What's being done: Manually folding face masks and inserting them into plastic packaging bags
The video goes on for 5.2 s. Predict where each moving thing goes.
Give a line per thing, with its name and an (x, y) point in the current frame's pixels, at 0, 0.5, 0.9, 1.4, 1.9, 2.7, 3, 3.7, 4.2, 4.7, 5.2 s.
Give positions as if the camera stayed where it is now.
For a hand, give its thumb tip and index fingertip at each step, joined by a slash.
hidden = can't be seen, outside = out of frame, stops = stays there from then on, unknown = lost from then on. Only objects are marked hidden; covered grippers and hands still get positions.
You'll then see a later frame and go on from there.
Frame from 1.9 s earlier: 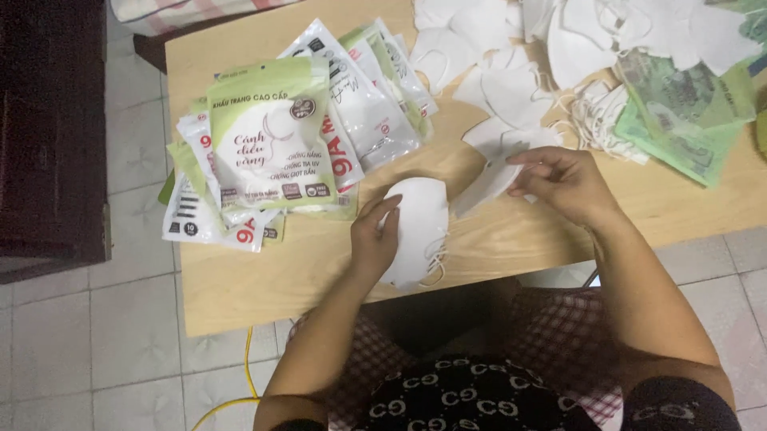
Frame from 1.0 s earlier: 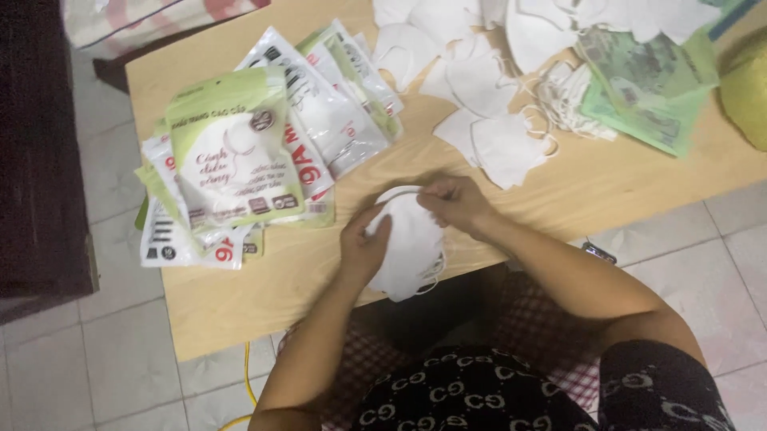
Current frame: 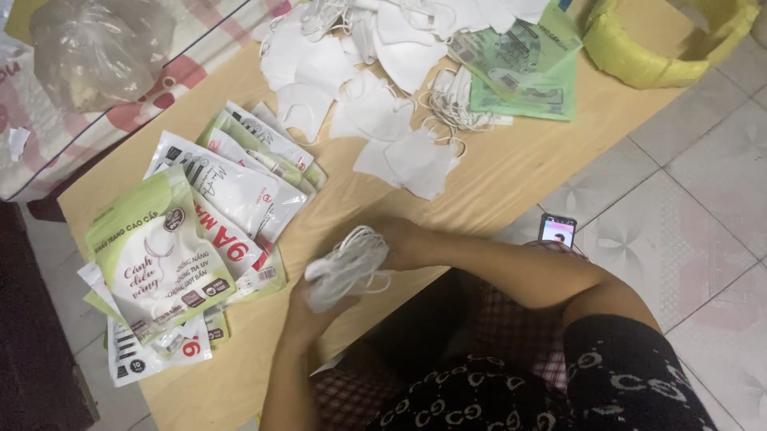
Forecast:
stack of white face masks: (345, 269) (355, 289) (358, 290) (367, 286) (346, 251) (349, 283) stops
left hand: (367, 303)/(340, 263) (360, 275)/(340, 247) (361, 267)/(339, 238) (359, 269)/(353, 256) (390, 344)/(378, 324) (324, 257)/(340, 261) (316, 257)/(343, 260) (312, 255)/(340, 247) (310, 259)/(339, 247) (310, 259)/(336, 248) (316, 259)/(343, 258)
right hand: (355, 266)/(348, 247) (348, 277)/(326, 242) (360, 277)/(339, 232) (367, 261)/(353, 233) (356, 250)/(353, 233) (359, 246)/(343, 249) (359, 253)/(339, 252) (362, 256)/(350, 250) (362, 261)/(343, 248) (363, 250)/(346, 244) (360, 246)/(346, 243)

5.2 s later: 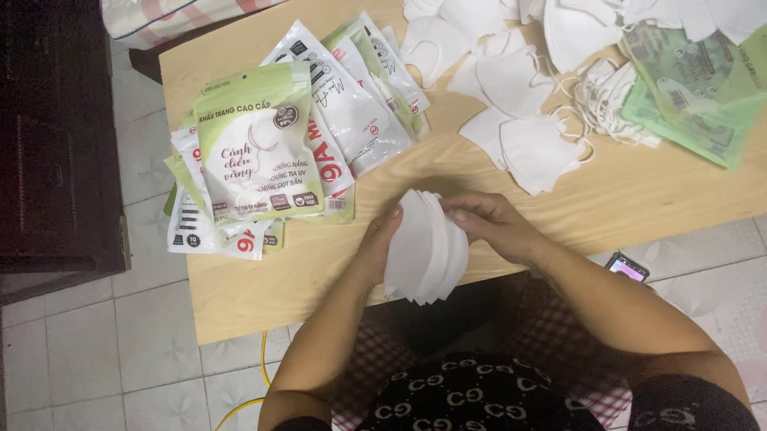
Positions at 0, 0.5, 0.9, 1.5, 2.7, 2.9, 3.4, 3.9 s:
left hand: (396, 210)/(420, 218) (392, 208)/(418, 217) (401, 202)/(426, 207) (393, 211)/(417, 217) (394, 207)/(417, 216) (392, 208)/(417, 217) (395, 206)/(415, 215) (408, 200)/(403, 203)
right hand: (454, 215)/(436, 205) (450, 223)/(436, 188) (450, 221)/(436, 206) (445, 222)/(431, 205) (447, 224)/(431, 210) (444, 228)/(431, 211) (444, 220)/(427, 195) (445, 217)/(434, 173)

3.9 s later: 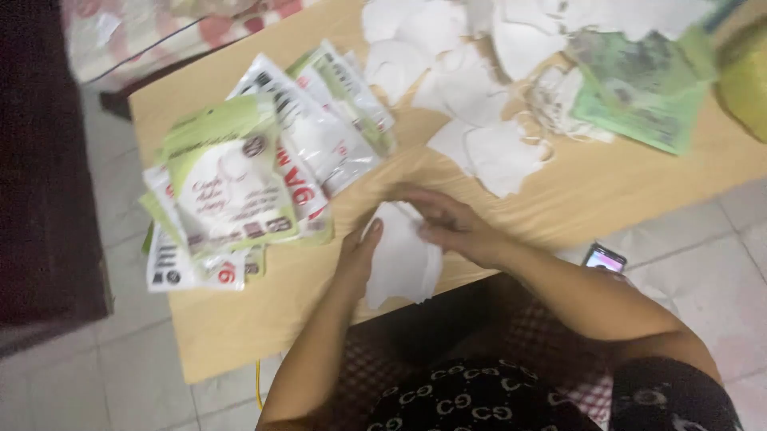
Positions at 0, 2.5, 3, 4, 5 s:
stack of white face masks: (401, 255) (384, 240) (430, 266) (622, 160) (473, 237)
light green mask packaging bag: (641, 72) (641, 72) (641, 72) (479, 177) (422, 217)
left hand: (382, 215)/(380, 218) (372, 247)/(349, 229) (412, 249)/(405, 221) (509, 195)/(494, 165) (441, 222)/(434, 202)
right hand: (416, 228)/(402, 187) (441, 200)/(411, 218) (464, 251)/(449, 237) (654, 177)/(671, 158) (479, 223)/(478, 196)

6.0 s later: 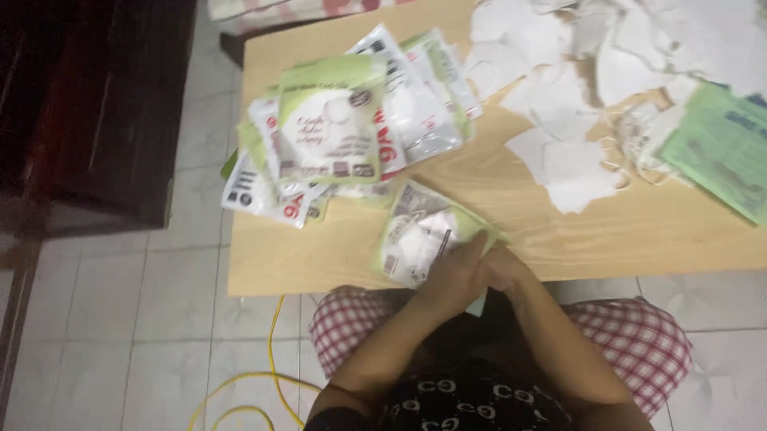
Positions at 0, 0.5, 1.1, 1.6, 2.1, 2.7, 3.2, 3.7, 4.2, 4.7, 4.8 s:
light green mask packaging bag: (431, 237) (401, 288) (284, 247) stops
white face mask: (578, 175) (578, 175) (568, 169) (568, 171) (538, 201) (488, 210) (481, 209) (484, 212) (484, 212) (480, 214) (474, 216)
white face mask: hidden hidden hidden hidden (570, 163) (571, 170) (558, 166) (491, 209) (488, 207) hidden hidden
white face mask: (527, 151) (527, 151) (527, 151) (527, 151) (527, 151) (527, 151) (527, 151) (527, 151) (540, 149) (522, 175) (514, 196)
left hand: (492, 263)/(486, 237) (387, 282)/(383, 267) (267, 251)/(239, 268) (438, 224)/(436, 208) (501, 221)/(478, 181) (466, 202)/(469, 198) (452, 201)/(458, 192) (454, 196)/(461, 189) (456, 203)/(448, 179) (452, 198)/(458, 189) (450, 194)/(458, 189)
right hand: (441, 255)/(432, 239) (409, 265)/(397, 250) (563, 171)/(567, 159) (566, 193)/(566, 181) (547, 220)/(537, 212) (545, 201)/(556, 174) (571, 183)/(570, 167) (505, 202)/(498, 192) (527, 181)/(535, 162) (548, 180)/(542, 172) (535, 189)/(523, 178)

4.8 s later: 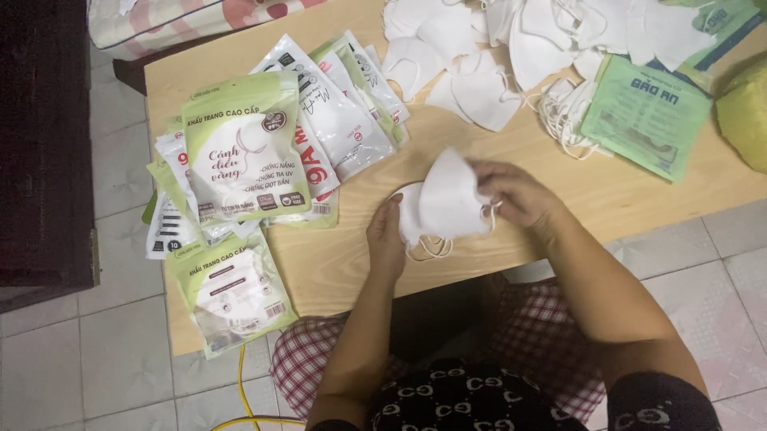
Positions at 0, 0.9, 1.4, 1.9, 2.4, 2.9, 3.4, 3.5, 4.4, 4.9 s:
white face mask: (419, 219) (412, 218) (401, 228) (411, 234) (403, 211) (392, 204) (402, 215) stops
white face mask: (452, 196) (413, 214) hidden hidden hidden hidden hidden hidden hidden hidden
white face mask: (488, 97) (485, 86) (438, 220) (406, 216) (418, 185) (391, 195) (400, 210) (401, 212) hidden hidden
white face mask: (443, 95) (443, 95) (443, 95) (443, 95) (443, 95) (443, 95) (460, 83) (461, 84) (461, 141) (432, 209)
left hand: (392, 202)/(399, 194) (386, 193)/(391, 194) (395, 201)/(395, 203) (394, 202)/(405, 199) (363, 188)/(383, 183) (384, 195)/(373, 188) (380, 202)/(358, 179) (381, 201)/(358, 176) (383, 196)/(383, 188) (351, 190)/(377, 181)
right hand: (471, 186)/(458, 175) (490, 124)/(492, 116) (429, 222)/(420, 210) (405, 214)/(396, 189) (428, 162)/(432, 155) (413, 179)/(416, 181) (461, 118)/(469, 100) (465, 118)/(470, 106) (478, 135)/(487, 116) (425, 196)/(417, 177)

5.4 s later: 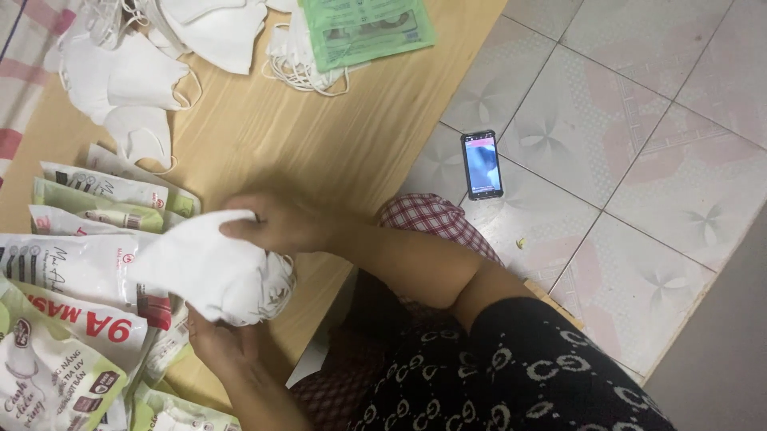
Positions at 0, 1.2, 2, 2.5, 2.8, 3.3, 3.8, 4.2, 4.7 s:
white face mask: (237, 285) (243, 283) (259, 277) (234, 285) (244, 288) (260, 273) (260, 274) (247, 279) (266, 267)
white face mask: (206, 261) (239, 278) (232, 287) (197, 303) hidden hidden hidden hidden hidden
white face mask: (140, 133) (140, 133) (153, 123) (150, 117) (205, 244) (246, 268) (244, 270) (235, 277) hidden
white face mask: (146, 75) (146, 75) (146, 75) (146, 75) (146, 75) (146, 75) (129, 62) (186, 218) (261, 259)
left hand: (188, 296)/(198, 273) (231, 289)/(211, 274) (236, 290)/(226, 280) (216, 295)/(216, 282) (202, 295)/(218, 274) (236, 286)/(215, 270) (233, 282)/(231, 267) (185, 291)/(218, 265) (238, 279)/(232, 270)
right hand: (225, 228)/(224, 229) (231, 261)/(214, 219) (171, 148)/(172, 121) (165, 114)/(156, 104) (232, 205)/(212, 201) (178, 157)/(168, 144) (143, 130)/(142, 91) (195, 195)/(185, 191) (300, 107)/(288, 86)

